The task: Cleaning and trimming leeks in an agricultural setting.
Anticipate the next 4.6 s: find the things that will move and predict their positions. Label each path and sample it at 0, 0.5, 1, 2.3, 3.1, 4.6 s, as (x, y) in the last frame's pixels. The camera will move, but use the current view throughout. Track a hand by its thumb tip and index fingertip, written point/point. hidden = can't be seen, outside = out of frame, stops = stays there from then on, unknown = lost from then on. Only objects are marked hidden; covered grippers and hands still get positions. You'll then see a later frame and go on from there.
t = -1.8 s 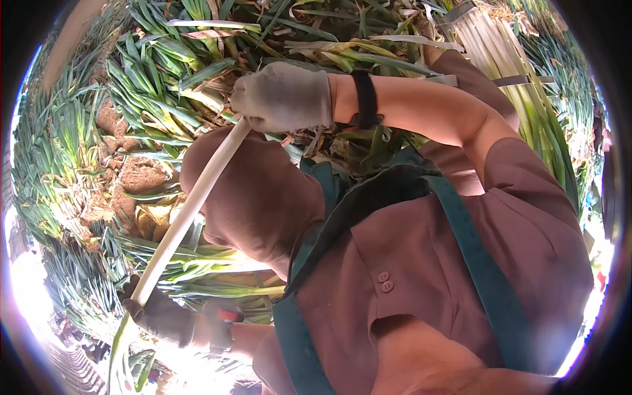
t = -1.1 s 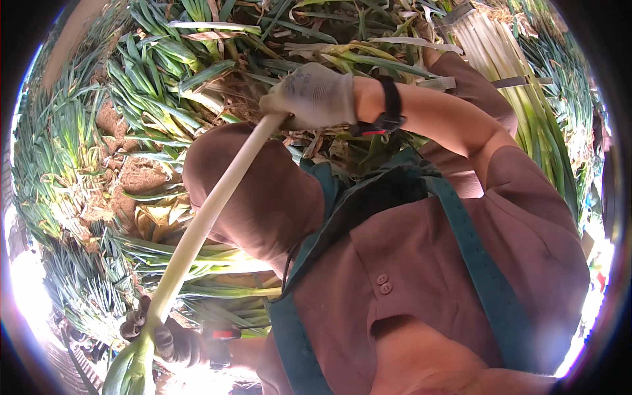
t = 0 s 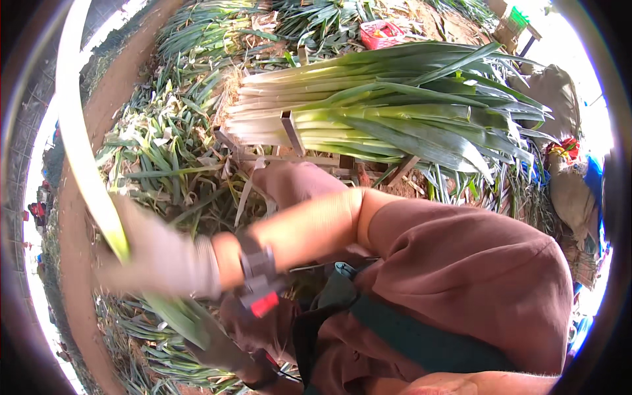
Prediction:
leek with long white stalk: (111, 227) hidden (348, 76) hidden hidden hidden
slender leek: hidden hidden hidden (215, 290) (210, 274) (213, 356)
left hand: (203, 317)/(183, 325) (203, 239)/(182, 235) (204, 243)/(191, 240) (216, 387)/(218, 382) (212, 372)/(206, 370) (192, 364)/(188, 359)
right hand: (102, 273)/(94, 216) (163, 50)/(119, 18) (384, 88)/(367, 79) (226, 287)/(227, 282) (226, 276)/(223, 265) (229, 348)/(217, 340)

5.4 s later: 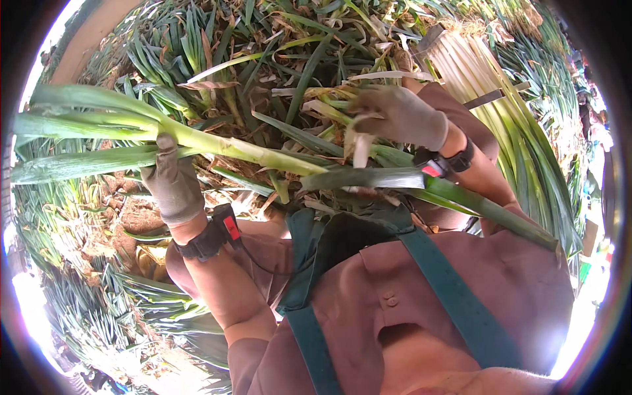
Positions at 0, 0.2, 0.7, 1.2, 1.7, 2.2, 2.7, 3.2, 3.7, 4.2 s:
slender leek: (222, 146) (218, 148) (222, 157) (221, 166) (228, 154) (203, 143) (196, 151) (165, 169) (172, 179) (158, 187)
left hand: (161, 133)/(153, 121) (167, 138)/(170, 115) (189, 139)/(195, 126) (197, 167)/(207, 137) (177, 143)/(178, 121) (149, 133)/(169, 114) (143, 149)/(161, 125) (96, 180)/(106, 148) (95, 186)/(102, 161) (86, 203)/(88, 179)
right hand: (366, 128)/(358, 112) (274, 148)/(266, 131) (265, 156)/(256, 157) (269, 171)/(266, 174) (306, 154)/(307, 138) (243, 160)/(238, 145) (227, 159)/(226, 148) (285, 126)/(292, 115) (241, 174)/(230, 171) (311, 167)/(291, 142)

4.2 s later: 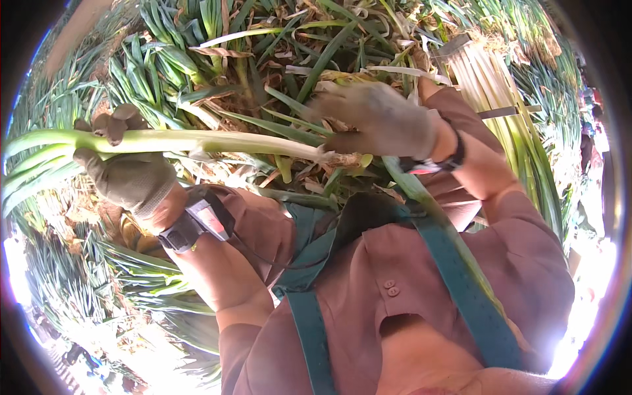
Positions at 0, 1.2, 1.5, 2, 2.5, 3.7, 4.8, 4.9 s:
slender leek: (163, 141) (197, 125) (178, 138) (121, 180) (144, 220) (131, 215) (260, 112) (274, 113)
thick leek: hidden hidden hidden hidden hidden (198, 90) (284, 92) (293, 90)
left hand: (77, 152)/(84, 123) (127, 94)/(150, 72) (98, 124)/(117, 108) (46, 197)/(57, 186) (50, 216)/(56, 201) (71, 213)/(81, 188) (238, 34)/(239, 23) (252, 38)/(252, 27)
right hand: (333, 145)/(317, 115) (267, 182)/(262, 169) (335, 162)/(328, 120) (454, 176)/(449, 161) (263, 231)/(281, 222) (205, 103)/(216, 97) (356, 153)/(366, 118) (329, 106)/(321, 87)

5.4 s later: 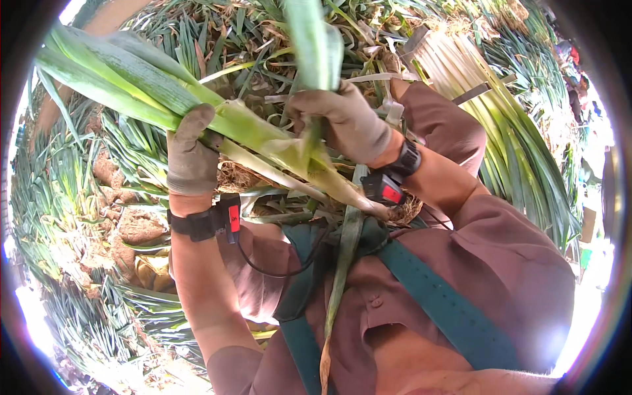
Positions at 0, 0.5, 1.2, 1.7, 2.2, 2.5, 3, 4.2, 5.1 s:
slender leek: (242, 158) (238, 153) (232, 155) (237, 167) (162, 147) (146, 202) (139, 247) hidden (154, 308)
thick leek: (242, 126) (244, 123) (228, 113) (235, 141) (165, 134) (148, 180) (122, 218) (104, 295) (141, 295)
left hand: (205, 111)/(209, 91) (183, 112)/(202, 75) (190, 88)/(206, 88) (197, 108)/(202, 108) (99, 89)/(109, 86) (86, 155)/(89, 153) (85, 252)/(92, 249) (62, 313)/(53, 302) (100, 343)/(98, 343)
right hand: (298, 98)/(297, 100) (352, 122)/(359, 100) (264, 101)/(266, 92) (386, 134)/(388, 93) (295, 205)/(245, 178) (313, 181)/(291, 217) (432, 171)/(410, 151) (203, 247)/(198, 235) (358, 148)/(348, 119)

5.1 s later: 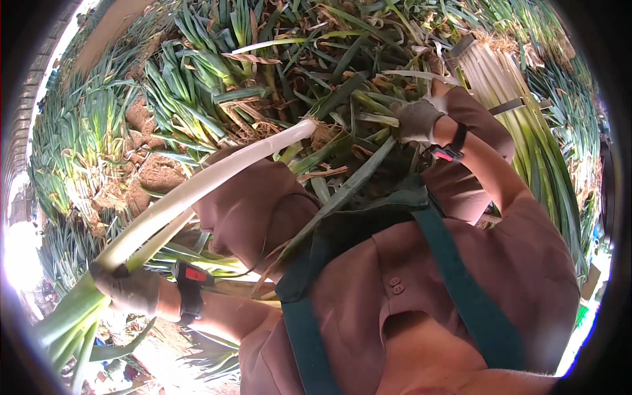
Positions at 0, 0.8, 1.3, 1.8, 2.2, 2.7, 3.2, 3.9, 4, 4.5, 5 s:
slender leek: (158, 240) (164, 266) (180, 230) (162, 256) (154, 254) (158, 257) (166, 256) hidden hidden hidden (202, 285)
thick leek: (148, 225) (166, 242) (175, 253) (190, 253) (190, 257) (192, 261) (184, 266) (178, 256) (180, 256) (168, 262) (177, 286)
left hand: (92, 261)/(89, 263) (115, 290)/(113, 278) (117, 303)/(108, 290) (118, 312)/(109, 301) (112, 302)/(105, 289) (112, 292)/(106, 278) (111, 287)/(105, 271) (110, 293)/(105, 276) (109, 294)/(104, 277) (113, 294)/(111, 281) (154, 298)/(166, 294)
right hand: (388, 133)/(383, 105) (289, 143)/(289, 137) (279, 124)/(278, 124) (310, 137)/(305, 116) (304, 162)/(296, 154) (307, 163)/(303, 156) (342, 103)/(339, 91) (307, 177)/(299, 161) (308, 181)/(300, 166) (301, 168)/(298, 154) (287, 158)/(285, 154)

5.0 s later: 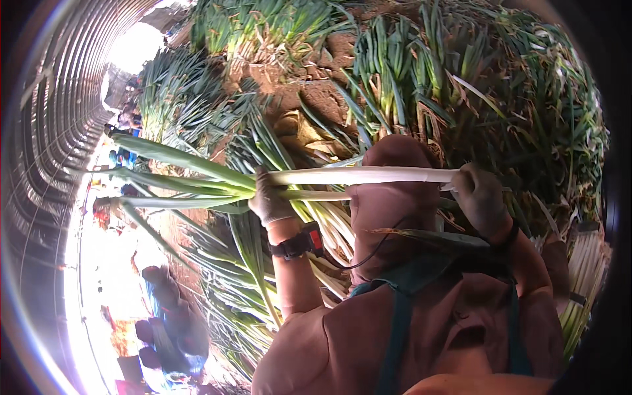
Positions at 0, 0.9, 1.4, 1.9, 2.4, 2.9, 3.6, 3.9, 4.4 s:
slender leek: (301, 196) (419, 135) (505, 92) (579, 99) hidden hidden (557, 331) hidden hidden
thick leek: (301, 177) (269, 140) (546, 114) (585, 119) hidden (560, 354) (556, 328) (570, 320) hidden
left hand: (257, 165)/(266, 172) (233, 145)/(235, 137) (498, 95)/(503, 91) unknown
right hand: (458, 183)/(462, 180) (499, 157)/(501, 128) (511, 91)/(509, 74) (542, 113)/(557, 95) unknown

